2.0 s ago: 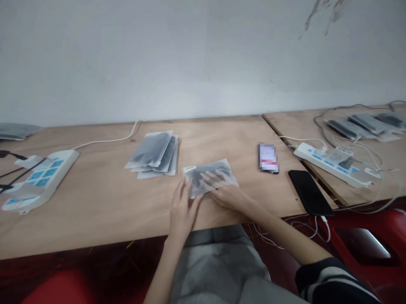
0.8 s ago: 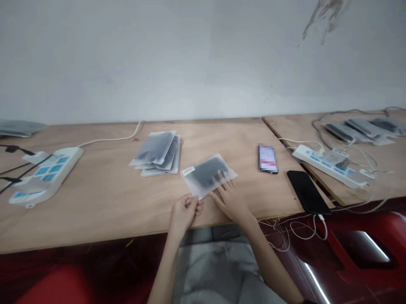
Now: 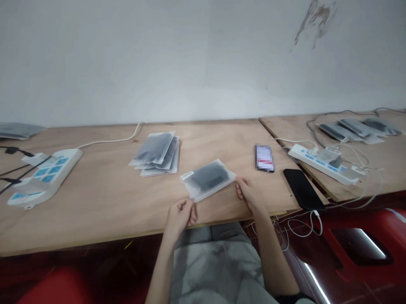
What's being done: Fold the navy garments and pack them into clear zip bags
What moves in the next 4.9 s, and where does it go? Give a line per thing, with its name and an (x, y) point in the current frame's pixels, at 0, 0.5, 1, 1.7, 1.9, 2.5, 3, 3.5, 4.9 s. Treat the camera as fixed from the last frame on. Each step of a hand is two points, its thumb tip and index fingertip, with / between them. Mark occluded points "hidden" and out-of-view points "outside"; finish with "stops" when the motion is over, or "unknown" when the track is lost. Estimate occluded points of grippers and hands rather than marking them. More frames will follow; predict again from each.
packed frosted zip bag with white label: (208, 179) (205, 178) (205, 178) (206, 178) (206, 178) (207, 154) (206, 153) (207, 154) (215, 151)
packed frosted zip bag: (152, 149) (152, 149) (152, 149) (152, 149) (152, 149) (152, 149) (152, 149) (152, 149) (202, 153)
left hand: (197, 198)/(194, 212) (203, 178)/(203, 172) (204, 178)/(204, 167) (211, 182)/(211, 170) (211, 180)/(211, 168) (210, 156)/(210, 147) (209, 157)/(210, 148) (185, 155)/(185, 149) (216, 170)/(220, 163)
right hand: (234, 177)/(236, 186) (215, 175)/(208, 167) (214, 177)/(209, 167) (214, 188)/(211, 175) (215, 186)/(212, 173) (213, 162)/(212, 152) (213, 159)/(211, 152) (211, 169)/(210, 152) (223, 160)/(218, 149)

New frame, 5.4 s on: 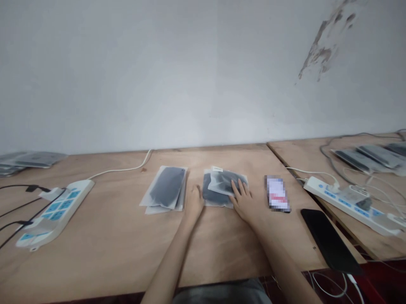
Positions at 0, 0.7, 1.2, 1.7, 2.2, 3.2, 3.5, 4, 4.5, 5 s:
packed frosted zip bag: (164, 187) (164, 187) (167, 185) (165, 184) (165, 185) (188, 193) (183, 197) (224, 178) (230, 194) (234, 191)
left hand: (200, 191)/(201, 187) (194, 199)/(199, 188) (177, 199)/(168, 187) (170, 200)/(171, 200) (165, 200)/(166, 198) (186, 210)/(190, 210) (183, 213)/(185, 211) (201, 213)/(201, 204) (215, 199)/(213, 194) (222, 199)/(223, 197)
right hand: (231, 195)/(233, 182) (236, 188)/(232, 175) (232, 186)/(231, 180) (233, 186)/(231, 180) (233, 186)/(231, 179) (203, 193)/(200, 182) (196, 197)/(187, 190) (245, 186)/(234, 167) (235, 207)/(228, 191) (233, 210)/(236, 190)

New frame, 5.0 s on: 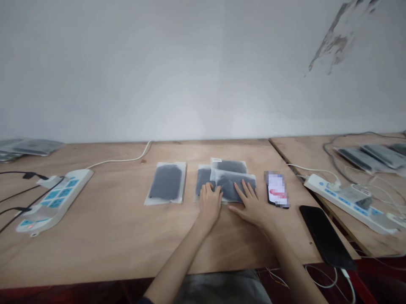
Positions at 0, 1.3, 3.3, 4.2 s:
packed frosted zip bag: hidden (158, 177) (193, 171) (193, 172)
frosted zip bag with white label: (167, 182) (180, 183) (157, 220) (220, 233)
navy garment: (167, 182) (179, 183) (155, 218) (220, 233)
left hand: (220, 193)/(221, 191) (168, 188)/(162, 186) (150, 221)/(149, 216) (191, 217)/(184, 206)
right hand: (231, 204)/(235, 184) (227, 197)/(224, 187) (205, 164)/(207, 159) (230, 214)/(223, 216)

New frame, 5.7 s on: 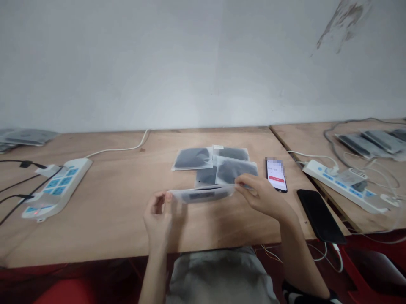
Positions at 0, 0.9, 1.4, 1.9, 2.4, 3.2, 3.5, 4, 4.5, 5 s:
frosted zip bag with white label: (202, 195) (214, 211) (201, 194) (182, 209) (147, 212) (142, 215) stops
navy garment: (202, 195) (217, 210) (210, 192) (200, 201) (207, 204) (216, 203) (205, 207) (203, 209) (208, 212) (209, 195)
left hand: (169, 193)/(169, 195) (191, 201)/(192, 201) (179, 194)/(173, 186) (166, 203)/(169, 207) (134, 202)/(127, 196) (209, 205)/(210, 201) (179, 200)/(175, 196) (181, 208)/(182, 198) (181, 213)/(189, 204) (196, 166)/(189, 154)
right hand: (238, 186)/(236, 191) (226, 223)/(220, 202) (214, 197)/(212, 197) (206, 200)/(205, 201) (222, 211)/(223, 199) (231, 205)/(231, 195) (234, 205)/(234, 196) (235, 225)/(217, 214) (229, 193)/(225, 191) (238, 170)/(241, 160)

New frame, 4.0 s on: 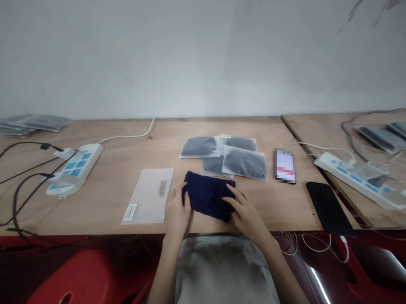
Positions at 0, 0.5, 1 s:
navy garment: (209, 195) (213, 197) (215, 183)
left hand: (187, 193)/(188, 183) (188, 197)/(194, 190) (202, 153)/(196, 142)
right hand: (239, 212)/(222, 200) (235, 180)/(231, 178) (245, 158)/(249, 149)

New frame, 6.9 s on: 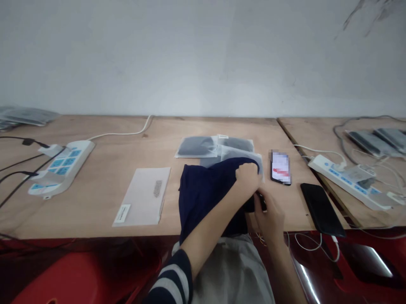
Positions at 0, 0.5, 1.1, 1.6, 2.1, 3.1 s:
navy garment: (213, 194) (213, 201) (211, 205) (212, 202) (211, 201) (212, 209)
left hand: (257, 174)/(255, 171) (218, 175)/(222, 165) (232, 176)/(242, 172) (209, 167)/(214, 162) (188, 168)/(188, 167) (183, 225)/(189, 216)
right hand: (257, 196)/(255, 188) (229, 206)/(223, 204) (220, 224)/(213, 211) (244, 183)/(239, 175) (234, 163)/(232, 160) (249, 221)/(245, 213)

